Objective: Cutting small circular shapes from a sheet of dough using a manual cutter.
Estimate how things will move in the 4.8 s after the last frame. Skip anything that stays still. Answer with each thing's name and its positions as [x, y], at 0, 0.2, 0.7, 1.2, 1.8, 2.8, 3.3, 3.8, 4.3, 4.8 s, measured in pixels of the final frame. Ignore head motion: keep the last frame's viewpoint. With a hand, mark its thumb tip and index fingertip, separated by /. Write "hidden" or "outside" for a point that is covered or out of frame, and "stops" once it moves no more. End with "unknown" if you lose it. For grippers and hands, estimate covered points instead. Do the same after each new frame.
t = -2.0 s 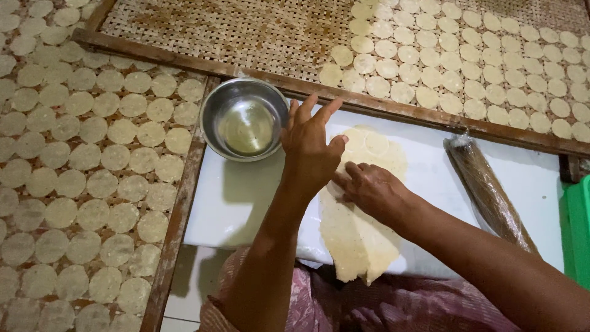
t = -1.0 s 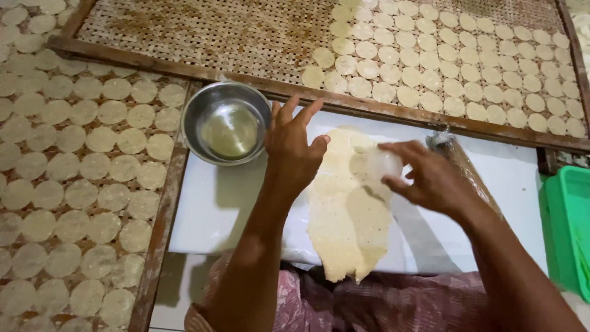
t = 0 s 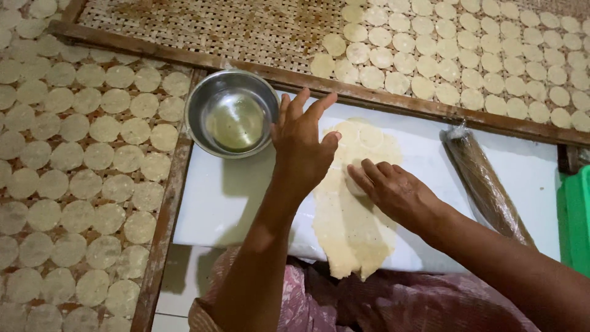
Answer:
small translucent plastic cup cutter: [359, 182] [358, 180] [357, 182] [360, 183] [358, 181] [399, 183] [388, 181] stops
right hand: [371, 186]/[355, 171] [378, 184]/[355, 165] [354, 202]/[358, 151] [370, 190]/[348, 175] [384, 191]/[362, 195] [404, 199]/[395, 166] [394, 193]/[384, 164] [393, 194]/[380, 167] [385, 198]/[395, 152] [394, 193]/[378, 169]

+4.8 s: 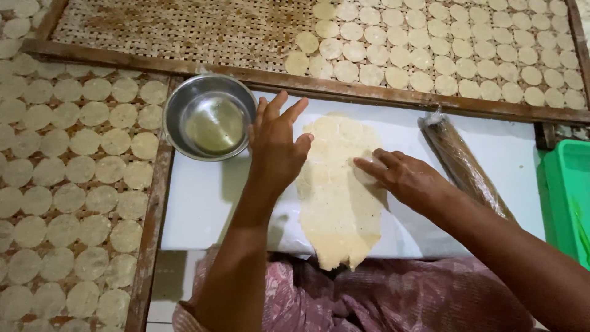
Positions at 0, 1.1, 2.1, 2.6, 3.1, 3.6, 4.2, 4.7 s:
small translucent plastic cup cutter: [368, 172] [325, 195] [317, 194] [317, 196] [317, 197] [319, 192] [316, 193] [370, 189]
right hand: [378, 183]/[360, 160] [333, 214]/[325, 181] [330, 214]/[302, 198] [343, 190]/[321, 210] [341, 199]/[333, 195] [333, 210]/[316, 196] [313, 213]/[311, 177] [373, 205]/[362, 174]

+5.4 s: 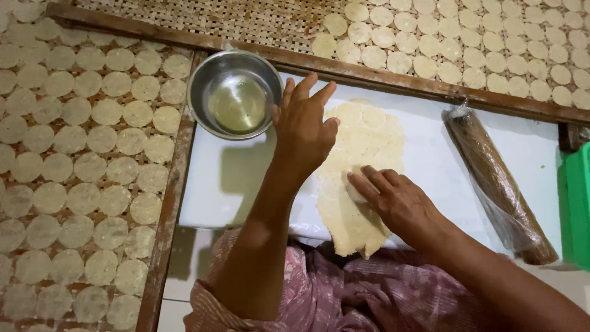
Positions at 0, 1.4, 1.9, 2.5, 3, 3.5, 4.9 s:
small translucent plastic cup cutter: [360, 190] [364, 191] [360, 189] [365, 174] [360, 177] [429, 156] [390, 181]
left hand: [335, 123]/[332, 88] [336, 130]/[337, 94] [331, 130]/[335, 96] [335, 131]/[337, 93] [336, 133]/[338, 96] [335, 128]/[338, 94] [329, 135]/[332, 100]
right hand: [371, 202]/[352, 174] [382, 201]/[357, 182] [396, 193]/[365, 201] [377, 207]/[362, 163] [364, 191]/[347, 168] [433, 175]/[432, 137] [393, 203]/[380, 161]

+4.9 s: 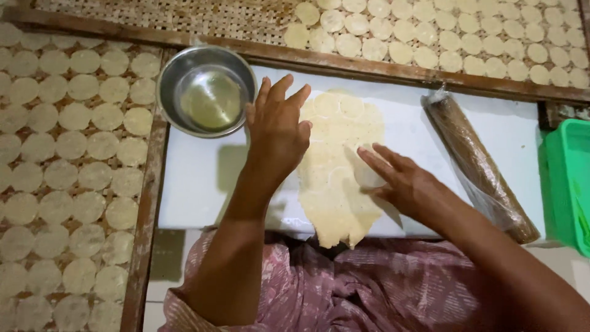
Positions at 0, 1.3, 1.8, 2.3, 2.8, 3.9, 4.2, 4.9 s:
small translucent plastic cup cutter: [371, 172] [366, 175] [407, 156] [374, 195] [367, 195] [360, 195] [359, 196] [388, 171]
right hand: [375, 193]/[360, 152] [367, 197]/[365, 160] [416, 161]/[408, 145] [380, 216]/[367, 177] [386, 230]/[361, 198] [387, 220]/[351, 184] [385, 224]/[353, 216] [394, 186]/[393, 159]

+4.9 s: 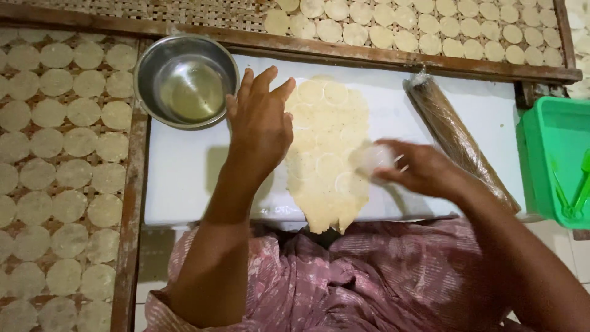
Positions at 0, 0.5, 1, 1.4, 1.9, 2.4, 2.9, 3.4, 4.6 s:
small translucent plastic cup cutter: [372, 160] [406, 154] [446, 148] stops
small dough scrap: hidden hidden hidden hidden hidden [381, 82] [352, 100] [350, 104] [365, 124]
left hand: [284, 120]/[290, 84] [276, 111]/[282, 83] [275, 111]/[285, 84] [278, 113]/[286, 84] [277, 113]/[287, 84] [283, 116]/[293, 83] [284, 117]/[294, 86] [285, 118]/[292, 87] [292, 120]/[296, 86]
right hand: [380, 174]/[378, 147] [435, 144]/[428, 107] [362, 100]/[362, 97] [324, 84]/[315, 78] [317, 87]/[311, 81] [386, 82]/[376, 80] [357, 103]/[353, 91] [353, 111]/[355, 107] [372, 124]/[365, 115]

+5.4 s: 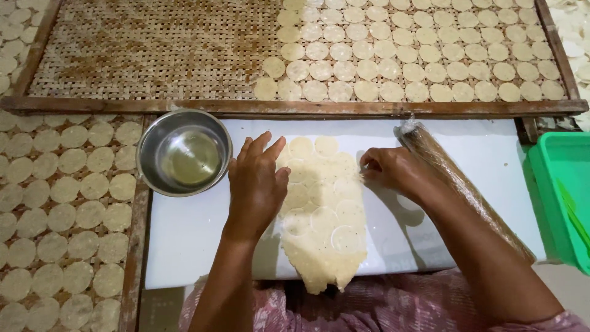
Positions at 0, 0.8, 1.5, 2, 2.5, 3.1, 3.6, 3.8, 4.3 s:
small dough scrap: [361, 174] [380, 173] [365, 193] [381, 210] [368, 206] [368, 222] [365, 220] [366, 229] [362, 222]
right hand: [369, 177]/[365, 170] [389, 175]/[386, 170] [371, 198]/[369, 193] [395, 207]/[388, 208] [376, 212]/[372, 205] [380, 226]/[378, 227] [369, 229]/[371, 220] [373, 238]/[374, 230] [365, 232]/[368, 223]

